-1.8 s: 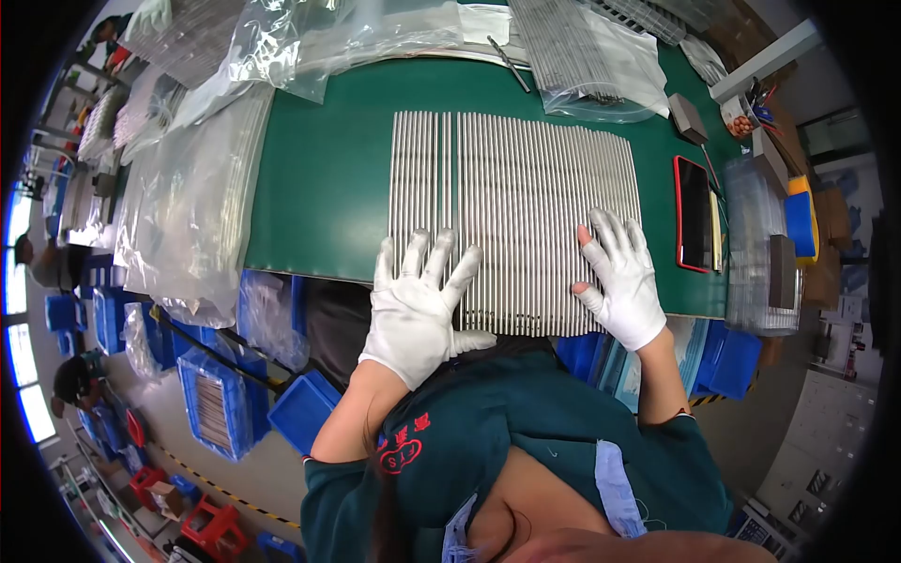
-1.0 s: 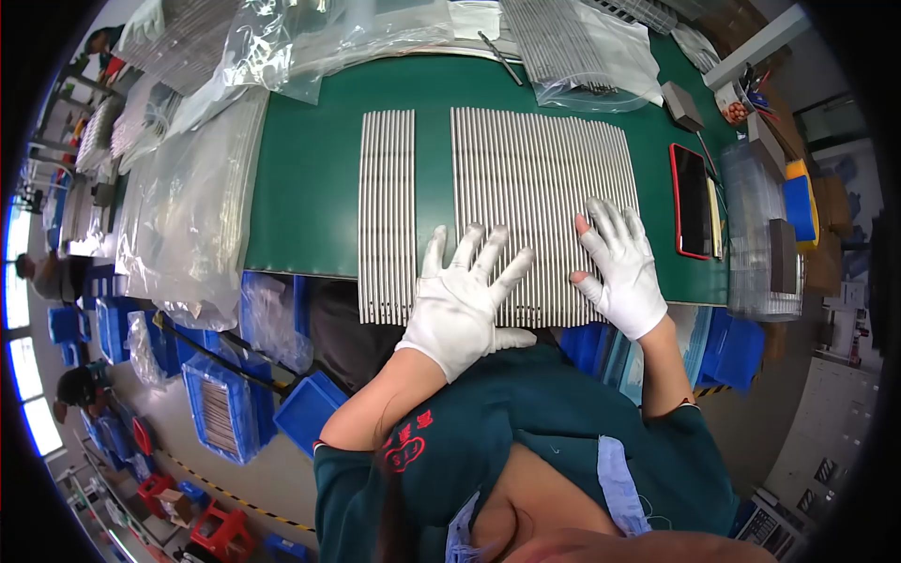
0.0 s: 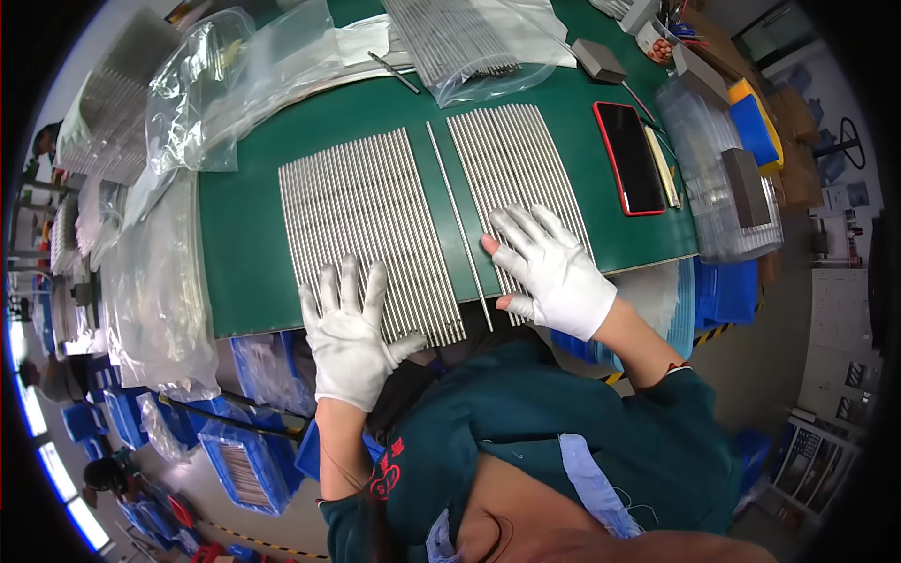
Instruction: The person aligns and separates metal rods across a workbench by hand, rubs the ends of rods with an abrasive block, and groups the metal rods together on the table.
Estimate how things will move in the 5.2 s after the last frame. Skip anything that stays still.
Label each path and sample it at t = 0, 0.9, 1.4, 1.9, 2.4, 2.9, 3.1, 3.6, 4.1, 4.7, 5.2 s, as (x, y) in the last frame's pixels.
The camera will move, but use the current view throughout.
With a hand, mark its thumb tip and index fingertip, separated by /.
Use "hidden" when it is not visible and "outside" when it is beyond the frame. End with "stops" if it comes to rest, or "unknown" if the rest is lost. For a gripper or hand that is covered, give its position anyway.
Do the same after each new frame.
left hand: (418, 338)/(375, 266) (421, 334)/(374, 264) (420, 334)/(375, 263) (420, 334)/(372, 261) (420, 334)/(374, 264) (418, 331)/(373, 261) (419, 330)/(373, 260) (420, 347)/(370, 274) (446, 361)/(425, 294) (415, 360)/(363, 287) (444, 369)/(429, 310)
right hand: (497, 306)/(486, 238) (491, 301)/(486, 230) (523, 352)/(505, 278) (558, 332)/(542, 268) (537, 343)/(509, 287) (498, 359)/(465, 304) (515, 353)/(484, 293) (458, 366)/(418, 316) (526, 328)/(497, 260) stops

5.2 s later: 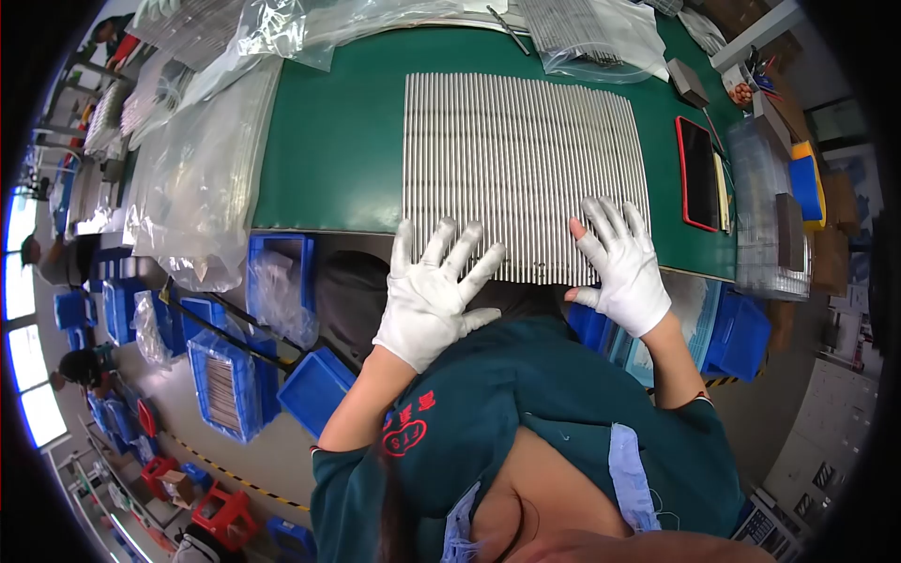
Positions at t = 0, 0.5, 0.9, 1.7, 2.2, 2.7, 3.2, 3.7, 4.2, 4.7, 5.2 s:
bunch of silver metal rods: (524, 175) (505, 171) (504, 175) (513, 177) (503, 178) (502, 178) (500, 185) (518, 181) (507, 182) (496, 182) (494, 176)
left hand: (491, 313)/(498, 246) (415, 305)/(394, 244) (506, 320)/(510, 252) (445, 300)/(433, 230) stops
right hand: (571, 297)/(571, 219) (575, 296)/(571, 217) (573, 297)/(571, 216) (534, 330)/(517, 265) (590, 299)/(604, 220) (606, 240)/(619, 169) (535, 137)/(524, 86) (583, 145)/(572, 101) (487, 163)/(469, 110) (458, 195)/(430, 140) (530, 209)/(508, 154)

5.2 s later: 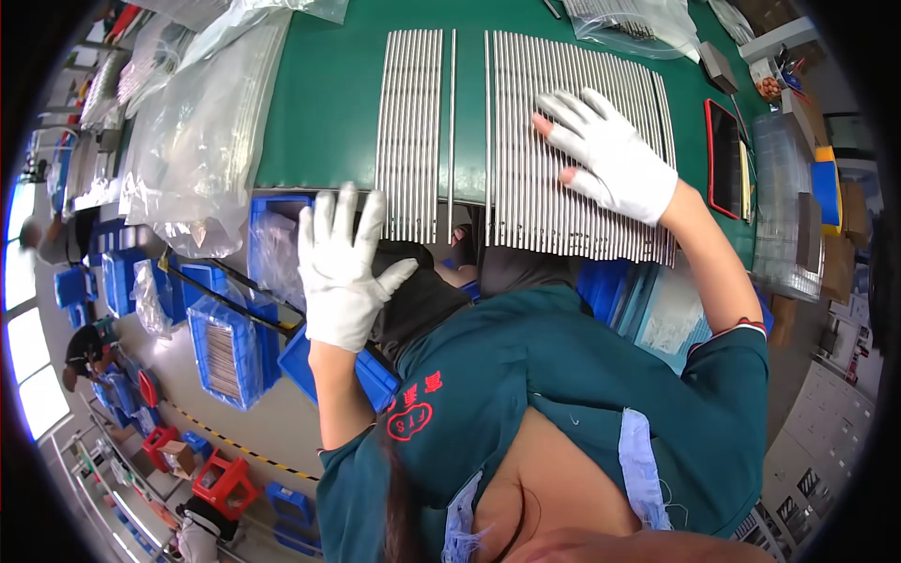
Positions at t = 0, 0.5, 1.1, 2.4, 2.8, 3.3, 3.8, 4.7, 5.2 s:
bunch of silver metal rods: (521, 138) (557, 145) (557, 151) (554, 140) (542, 138) (518, 136) (511, 141) (530, 158) outside
left hand: (400, 263)/(373, 190) (524, 288)/(548, 222) (657, 511)/(657, 474) (521, 269)/(524, 181) (454, 252)/(442, 173) (437, 252)/(419, 176) (373, 245)/(346, 168) (551, 237)/(597, 233) outside
right hand: (558, 176)/(537, 116) (579, 289)/(564, 223) (562, 313)/(544, 246) (553, 286)/(532, 220) (494, 293)/(464, 226) (590, 239)/(591, 171) (659, 210)/(667, 141) (557, 216)/(545, 141) (466, 53)/(454, 13)

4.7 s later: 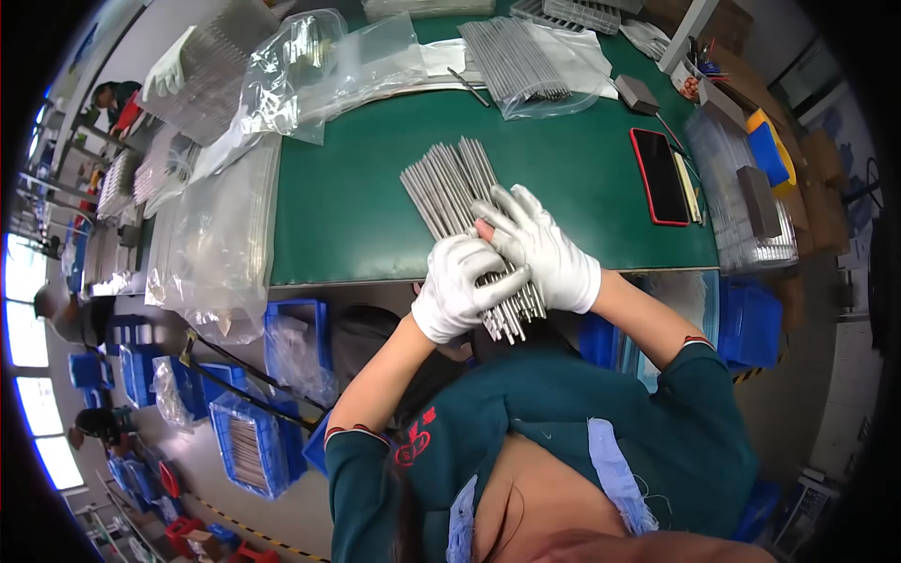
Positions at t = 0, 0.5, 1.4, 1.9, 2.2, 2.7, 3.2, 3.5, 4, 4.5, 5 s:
bunch of silver metal rods: (473, 232) (392, 117) (410, 168) (430, 212) (419, 220) (400, 222) (431, 219) (445, 217) (427, 220) stops
left hand: (503, 290)/(530, 274) (420, 98)/(404, 73) (434, 138)/(402, 121) (461, 199)/(432, 145) (439, 199)/(399, 162) (347, 214)/(311, 188) (354, 215)/(318, 198) (388, 213)/(354, 189) (326, 221)/(314, 193) (398, 232)/(383, 188) (416, 248)/(402, 199)
right hand: (507, 272)/(479, 216) (409, 163)/(400, 130) (405, 233)/(404, 224) (427, 261)/(456, 277) (467, 229)/(472, 204) (402, 259)/(373, 220) (513, 241)/(482, 202) (504, 249)/(477, 200) (466, 249)/(440, 208) (531, 239)/(510, 191) (468, 256)/(438, 206)

